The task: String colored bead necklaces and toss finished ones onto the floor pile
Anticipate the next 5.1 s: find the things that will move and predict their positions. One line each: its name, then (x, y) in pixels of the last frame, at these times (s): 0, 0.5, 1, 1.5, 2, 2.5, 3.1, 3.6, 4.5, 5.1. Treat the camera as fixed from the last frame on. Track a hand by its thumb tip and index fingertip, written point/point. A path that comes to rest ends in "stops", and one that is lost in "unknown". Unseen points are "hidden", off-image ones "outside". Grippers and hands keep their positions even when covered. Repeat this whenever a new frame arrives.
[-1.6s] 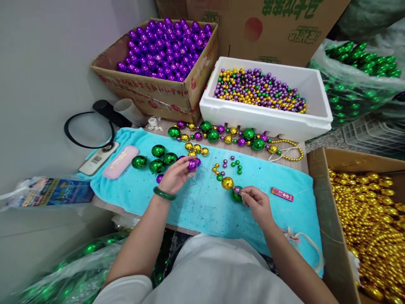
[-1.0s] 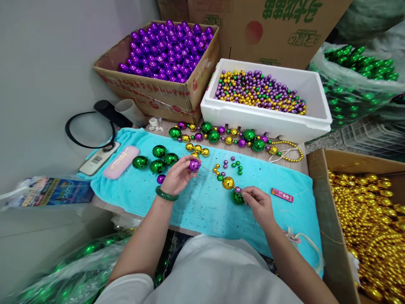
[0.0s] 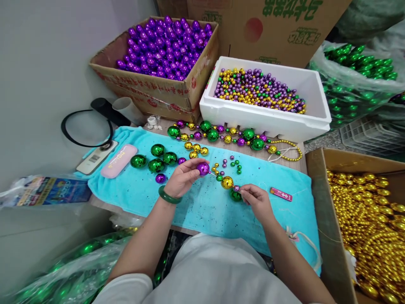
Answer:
partly strung bead necklace: (231, 187) (231, 187) (229, 188) (226, 188) (222, 187) (243, 193) (243, 196) (239, 197) (235, 196) (227, 194)
long beading needle: (215, 174) (214, 174) (213, 174) (212, 174) (210, 175) (201, 179) (212, 175) (219, 173) (212, 176) (207, 178)
medium purple bead: (203, 169) (203, 169) (202, 168) (207, 173) (211, 186) (213, 194) (216, 205) (229, 197) (226, 195) (221, 191)
small gold bead: hidden hidden hidden hidden hidden hidden (220, 177) (201, 156) (190, 156) (223, 183)
left hand: (201, 171)/(203, 160) (202, 172)/(204, 160) (201, 173)/(203, 160) (204, 176)/(209, 162) (197, 174)/(204, 175) (181, 165)/(187, 166) (221, 179)/(222, 177) (201, 157)/(201, 153) (188, 154)/(190, 150) (158, 162)/(152, 159)
right hand: (240, 191)/(240, 194) (239, 190)/(239, 192) (236, 191)/(236, 193) (231, 191)/(232, 191) (223, 189)/(218, 181) (211, 188)/(208, 190) (219, 200)/(219, 200) (234, 189)/(232, 190) (229, 190)/(228, 193) (226, 187)/(226, 188)

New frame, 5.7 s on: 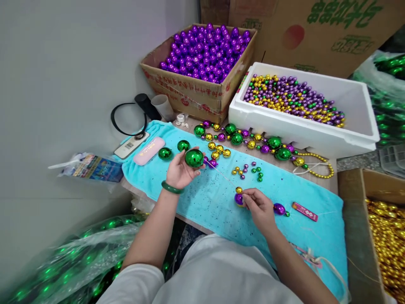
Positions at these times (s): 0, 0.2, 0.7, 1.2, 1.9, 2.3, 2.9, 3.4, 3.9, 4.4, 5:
partly strung bead necklace: (248, 200) (251, 203) (252, 203) (248, 201) (259, 204) (260, 205) (260, 205) (255, 199) stops
long beading needle: (225, 179) (228, 182) (231, 183) hidden hidden (211, 191) (213, 187) (228, 173) (236, 164) (234, 164) (243, 162)
medium purple bead: (239, 198) (242, 202) (243, 202) (240, 194) (240, 208) (243, 210) (246, 209) (255, 199) (258, 197) (254, 196) (255, 195)
small gold bead: (239, 190) (241, 194) (243, 192) (245, 190) (242, 203) (245, 203) (247, 202) (255, 193) (259, 190) (255, 189) (262, 187)
large green bead: (194, 158) (198, 160) (208, 161) (226, 178) (227, 197) (230, 198) (231, 197) (242, 183) (246, 177) (244, 176) (254, 174)
small lilac bead: hidden hidden hidden hidden hidden hidden hidden (246, 163) (227, 150) (230, 156) (249, 163)
left hand: (186, 150)/(198, 148) (190, 147)/(205, 150) (202, 156)/(209, 152) (234, 206)/(235, 166) (230, 171)/(231, 170) (229, 171)/(231, 170) (248, 166)/(248, 163) (248, 164)/(249, 164) (225, 150)/(229, 148) (230, 158)/(230, 154) (220, 155)/(221, 152)
right hand: (243, 195)/(242, 197) (246, 198)/(244, 201) (247, 197)/(245, 199) (248, 192)/(246, 193) (245, 203)/(243, 206) (250, 202)/(247, 205) (253, 204)/(249, 207) (261, 196)/(258, 199) (263, 193)/(261, 196) (258, 192)/(257, 194) (264, 190)/(263, 191)

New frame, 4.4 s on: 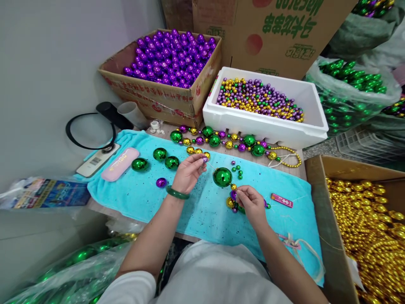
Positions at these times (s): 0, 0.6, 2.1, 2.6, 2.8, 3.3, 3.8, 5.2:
partly strung bead necklace: (233, 196) (234, 195) (233, 193) (224, 190) (222, 186) (233, 197) (235, 199) hidden
long beading needle: (211, 166) (220, 163) (212, 170) (206, 172) (196, 167) (190, 176) (184, 167) hidden
medium purple bead: (234, 195) (235, 194) (235, 196) (224, 192) hidden hidden hidden (211, 198)
small gold bead: (234, 187) (240, 185) (235, 187) (227, 187) hidden hidden hidden (204, 197)
large green bead: (222, 177) (232, 174) (222, 179) (216, 180) (217, 182) (200, 190) (203, 196) hidden
small lilac bead: (205, 159) (226, 163) (213, 171) (208, 172) (210, 176) hidden hidden hidden
medium gold bead: hidden (196, 160) (202, 164) (199, 166) (203, 171) (196, 183) (203, 186) hidden
left hand: (205, 161)/(205, 156) (198, 159)/(200, 156) (203, 168)/(204, 153) (196, 162)/(199, 160) (196, 164)/(199, 165) (184, 167)/(189, 168) (189, 181)/(191, 161) (238, 172)/(239, 170)
right hand: (236, 190)/(236, 193) (241, 188)/(241, 188) (237, 190)/(238, 192) (227, 192)/(228, 186) (223, 192)/(223, 186) (200, 183)/(195, 183) (204, 181)/(199, 185) unknown

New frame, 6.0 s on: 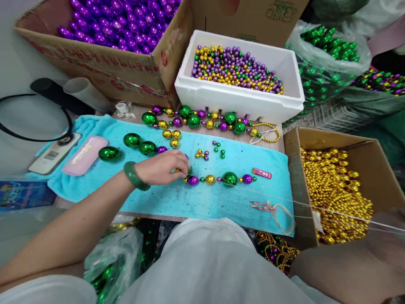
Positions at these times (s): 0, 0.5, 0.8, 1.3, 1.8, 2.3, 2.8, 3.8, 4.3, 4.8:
long beading needle: hidden (275, 168) (261, 184) (252, 135) (240, 140) (217, 157) (212, 157) (206, 162) (200, 161) (201, 161)
medium purple bead: (193, 180) (199, 174) (209, 169) stops
small gold bead: (185, 180) (195, 168) hidden hidden hidden hidden hidden hidden hidden hidden
large green bead: (188, 171) (186, 172) (204, 158) stops
small lilac bead: hidden (178, 174) (194, 161) stops
medium gold bead: hidden (174, 185) (189, 165) stops
small green bead: hidden hidden hidden hidden (228, 150) (191, 132) (190, 134) (221, 169) (218, 172) (217, 171)
medium purple bead: (161, 150) (161, 150) (161, 150) (161, 150) (161, 150) (161, 150) (161, 150) (165, 153) (169, 142) (171, 142)
left hand: (188, 174)/(186, 180) (178, 181)/(180, 187) (188, 170)/(191, 174) (217, 158)/(218, 157) (227, 154)/(227, 154) (188, 133)/(193, 130) (188, 136)/(187, 130) (170, 156)/(166, 146) (163, 138)/(170, 137) (170, 143)/(170, 136)

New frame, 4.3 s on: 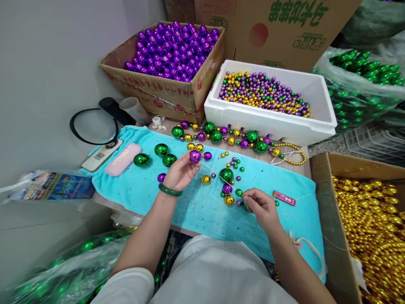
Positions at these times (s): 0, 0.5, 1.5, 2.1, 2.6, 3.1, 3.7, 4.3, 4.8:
long beading needle: (221, 178) (222, 178) (226, 179) (214, 174) (218, 173) (226, 164) (223, 165) (212, 166) (209, 171)
small green bead: (239, 192) (238, 190) (239, 187) (236, 188) (241, 191) (246, 185) (242, 185) (237, 186) (235, 188)
medium purple bead: (195, 156) (198, 158) (210, 167) (225, 178) (232, 185) (237, 177) (234, 178) (230, 177) (226, 182)
small gold bead: hidden hidden hidden (225, 155) (223, 154) (214, 149) (213, 152) (224, 170) (218, 175)
large green bead: (169, 160) (169, 160) (169, 160) (169, 160) (169, 160) (169, 160) (169, 160) (170, 159) (186, 162)
left hand: (191, 152)/(197, 152) (197, 158)/(197, 152) (214, 176)/(209, 160) (223, 188)/(227, 170) (225, 157)/(226, 155) (212, 149)/(213, 146) (216, 156)/(210, 148) (177, 157)/(169, 157) (180, 162)/(189, 150)
right hand: (243, 196)/(243, 200) (242, 195)/(241, 199) (242, 191)/(241, 195) (240, 190)/(240, 194) (245, 194)/(244, 199) (250, 189)/(248, 193) (246, 190)/(245, 194) (239, 189)/(240, 192) (237, 193)/(238, 197)

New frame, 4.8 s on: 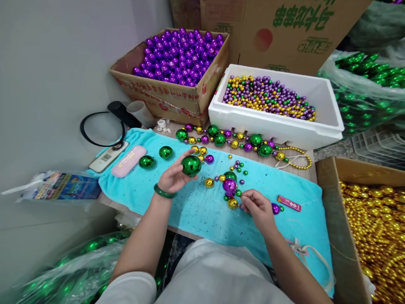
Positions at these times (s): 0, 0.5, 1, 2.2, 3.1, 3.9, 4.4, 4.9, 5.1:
partly strung bead necklace: (231, 196) (231, 196) (231, 196) (231, 196) (228, 193) (222, 209) (220, 211) (226, 206) (227, 199)
long beading needle: (213, 174) (214, 175) (215, 177) (219, 182) hidden (217, 181) (199, 177) (230, 171) (227, 166)
small green bead: (239, 193) (241, 193) (244, 195) (239, 193) (225, 203) (213, 216) (215, 213) (216, 211) hidden
medium purple bead: (230, 186) (231, 187) (233, 189) (229, 189) (219, 198) (205, 221) (198, 221) (208, 211) hidden
small gold bead: (222, 178) (223, 179) (225, 182) (220, 182) (216, 194) hidden hidden hidden hidden
large green bead: (190, 165) (195, 171) (195, 169) (205, 174) (207, 183) (191, 219) (186, 220) (198, 212) (203, 208)
left hand: (185, 165)/(193, 153) (189, 171)/(197, 157) (190, 170)/(198, 158) (203, 179)/(204, 162) (202, 176)/(210, 171) (218, 192)/(227, 182) (206, 167)/(213, 164) (204, 187)/(214, 181) (214, 219)/(217, 204)
right hand: (241, 197)/(241, 201) (245, 196)/(244, 200) (250, 198)/(248, 203) (244, 196)/(244, 200) (222, 211)/(222, 191) (208, 198)/(206, 188) (195, 200)/(195, 196) (213, 191)/(213, 189) (216, 190)/(213, 191)

